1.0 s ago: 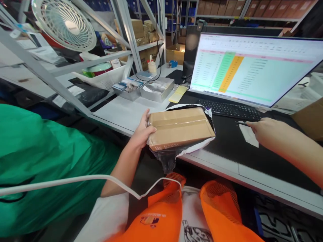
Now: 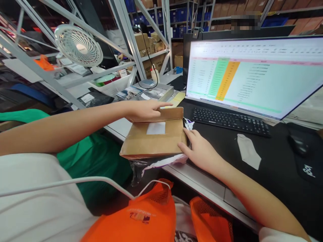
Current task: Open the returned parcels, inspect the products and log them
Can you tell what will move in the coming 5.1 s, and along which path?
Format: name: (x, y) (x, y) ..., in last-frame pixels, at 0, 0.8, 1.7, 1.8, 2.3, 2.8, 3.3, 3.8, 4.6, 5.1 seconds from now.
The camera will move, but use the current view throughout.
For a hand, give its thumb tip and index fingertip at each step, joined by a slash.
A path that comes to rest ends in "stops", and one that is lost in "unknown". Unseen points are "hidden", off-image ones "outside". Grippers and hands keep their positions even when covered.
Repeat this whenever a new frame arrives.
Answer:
brown cardboard box: (154, 136) (152, 139) (157, 133) (156, 135) (153, 144) (153, 140) stops
Sbeauty plastic pouch: (156, 128) (156, 128) (156, 128) (156, 128) (156, 128) (156, 128) (157, 132) (165, 87) (250, 122) (249, 123)
left hand: (159, 118)/(172, 107) (160, 128)/(161, 123) (140, 145)/(139, 139) (141, 154)/(141, 147) (146, 140)/(140, 124) (117, 129)/(122, 125) (134, 138)/(126, 142) (133, 102)/(136, 95) (156, 118)/(152, 118) (139, 132)/(135, 127)
right hand: (180, 141)/(181, 129) (174, 154)/(183, 141) (174, 143)/(178, 138) (178, 152)/(171, 145) (161, 160)/(165, 159) (199, 140)/(189, 142) (191, 143)/(188, 144) (195, 137)/(193, 125) (284, 114)/(295, 109) (291, 117)/(296, 113)

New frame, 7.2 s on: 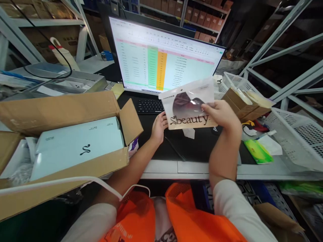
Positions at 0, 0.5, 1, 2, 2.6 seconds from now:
Sbeauty plastic pouch: (189, 106) (252, 116) (234, 122) (204, 135) (313, 122)
left hand: (161, 112)/(166, 113) (169, 118)/(169, 116) (178, 125)/(179, 124) (173, 120)/(174, 126) (181, 127)/(178, 129)
right hand: (203, 106)/(208, 114) (266, 115)/(273, 125) (240, 117)/(242, 123) (222, 138)/(217, 142) outside/(314, 129)

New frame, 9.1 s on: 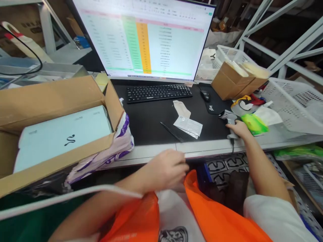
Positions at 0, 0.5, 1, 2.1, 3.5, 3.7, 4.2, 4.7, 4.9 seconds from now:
grey barcode scanner: (231, 122) (206, 113) (215, 112) (219, 111) stops
left hand: (183, 172)/(187, 171) (198, 134)/(191, 125) (194, 134)/(188, 130) (172, 128)/(174, 125) (173, 128)/(175, 125) (175, 130)/(178, 127) (176, 132)/(179, 129) (176, 131)/(177, 127) (174, 129)/(176, 126)
right hand: (227, 125)/(231, 125) (204, 122)/(206, 122) (210, 114)/(212, 113) (174, 96)/(176, 95) (167, 89)/(169, 87) (171, 98)/(173, 96) (172, 100)/(174, 96) (172, 99)/(174, 95) (180, 94)/(181, 92)

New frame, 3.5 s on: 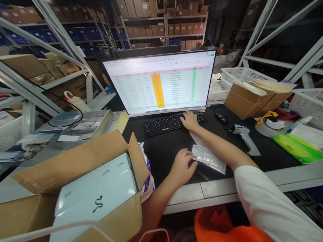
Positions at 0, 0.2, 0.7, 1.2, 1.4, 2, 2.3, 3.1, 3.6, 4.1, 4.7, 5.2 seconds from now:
small white sachets: (209, 158) (209, 158) (209, 158) (209, 158) (209, 158) (205, 155) (283, 115) hidden hidden hidden hidden hidden
left hand: (196, 162)/(197, 159) (199, 166)/(201, 162) (200, 169)/(202, 164) (199, 166)/(200, 161) (197, 165)/(199, 160) (200, 166)/(202, 162) (201, 167)/(202, 163) (174, 181)/(169, 168) (155, 163)/(147, 155) (156, 131)/(147, 129) (159, 132)/(154, 128) (163, 132)/(158, 127)
right hand: (181, 118)/(183, 114) (187, 126)/(188, 123) (188, 128)/(189, 123) (188, 127)/(189, 121) (196, 122)/(197, 119) (216, 163)/(216, 160) (280, 123)/(280, 120) (217, 119)/(220, 112) stops

